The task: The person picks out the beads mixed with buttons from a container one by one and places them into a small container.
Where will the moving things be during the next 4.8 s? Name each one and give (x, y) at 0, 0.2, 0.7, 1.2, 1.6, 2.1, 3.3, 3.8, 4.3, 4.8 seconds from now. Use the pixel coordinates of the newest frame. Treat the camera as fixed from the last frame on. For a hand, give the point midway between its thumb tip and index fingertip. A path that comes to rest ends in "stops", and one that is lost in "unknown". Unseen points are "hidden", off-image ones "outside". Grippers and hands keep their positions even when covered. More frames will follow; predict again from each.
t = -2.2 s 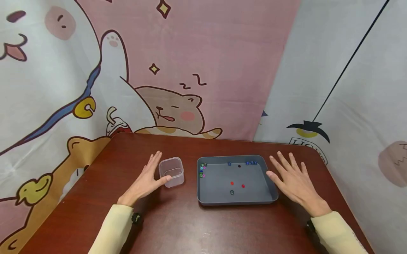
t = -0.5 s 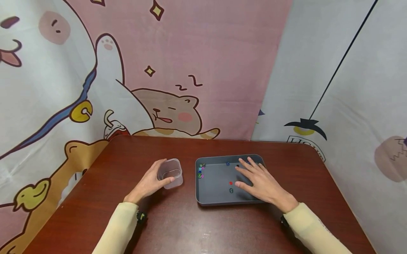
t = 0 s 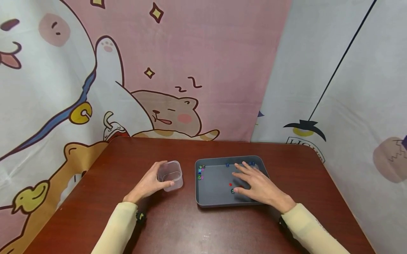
dark green glass bead: (233, 191) (233, 191) (233, 191) (230, 192) (230, 184) (222, 168) (179, 161) (173, 168) hidden hidden
right hand: (238, 183) (237, 186) (235, 193) (236, 194) (236, 185) (226, 171) (182, 163) (177, 169) (177, 172) (184, 165)

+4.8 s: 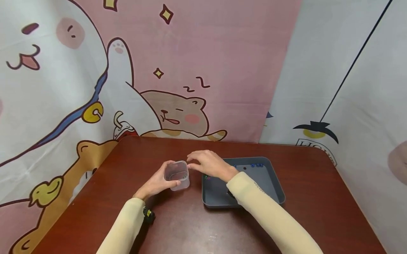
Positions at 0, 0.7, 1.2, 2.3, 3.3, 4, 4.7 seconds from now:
green glass bead: (206, 178) (206, 178) (206, 178) (206, 178) (206, 175) (207, 164) (197, 162)
right hand: (191, 165) (209, 171) (209, 177) (209, 180) (211, 176) (212, 165) (201, 163)

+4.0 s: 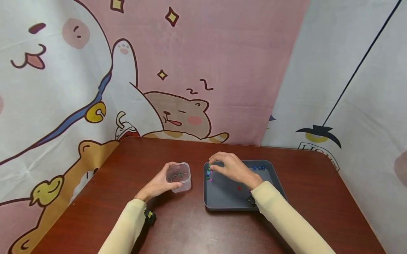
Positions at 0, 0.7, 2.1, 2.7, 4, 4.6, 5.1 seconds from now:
green glass bead: (210, 166) (199, 164) (181, 172) stops
right hand: (215, 167) (203, 165) (185, 172) (188, 170) (215, 167) (216, 173) (216, 173)

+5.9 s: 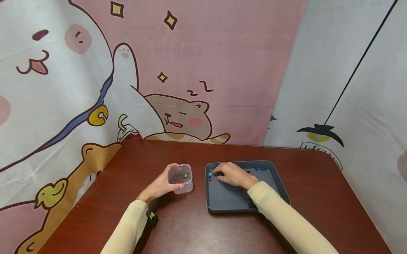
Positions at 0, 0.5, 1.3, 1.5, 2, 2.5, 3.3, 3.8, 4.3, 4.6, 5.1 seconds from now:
dark olive glass bead: hidden (215, 174) (215, 175) (216, 175) (215, 166) (207, 162) (191, 164) (187, 168) (188, 174) (189, 177) (189, 177)
right hand: (219, 176) (219, 177) (219, 176) (220, 175) (219, 167) (211, 164) (194, 164) (191, 169) (190, 171) (202, 162) (216, 167)

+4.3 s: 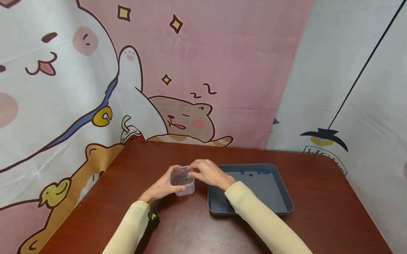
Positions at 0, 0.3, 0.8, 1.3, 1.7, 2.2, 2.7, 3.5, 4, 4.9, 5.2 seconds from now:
green glass bead: (213, 173) (213, 173) (213, 173) (213, 174) (213, 175) (214, 177) (217, 169) (195, 161) (189, 169) (188, 180) (188, 180)
right hand: (192, 173) (205, 164) (218, 170) (218, 176) (218, 177) (218, 178) (221, 170) (198, 163) (192, 170) (195, 171) (208, 161)

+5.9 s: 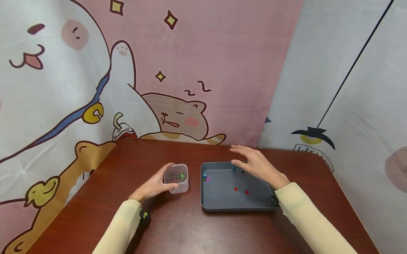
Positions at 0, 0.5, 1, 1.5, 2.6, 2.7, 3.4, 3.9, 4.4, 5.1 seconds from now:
blue glass bead: (235, 169) (235, 169) (235, 169) hidden hidden hidden (234, 169) (235, 159) (228, 156) (208, 154)
right hand: (235, 157) (239, 167) (240, 169) (239, 172) (240, 174) (240, 174) (239, 171) (239, 161) (232, 158) (212, 156)

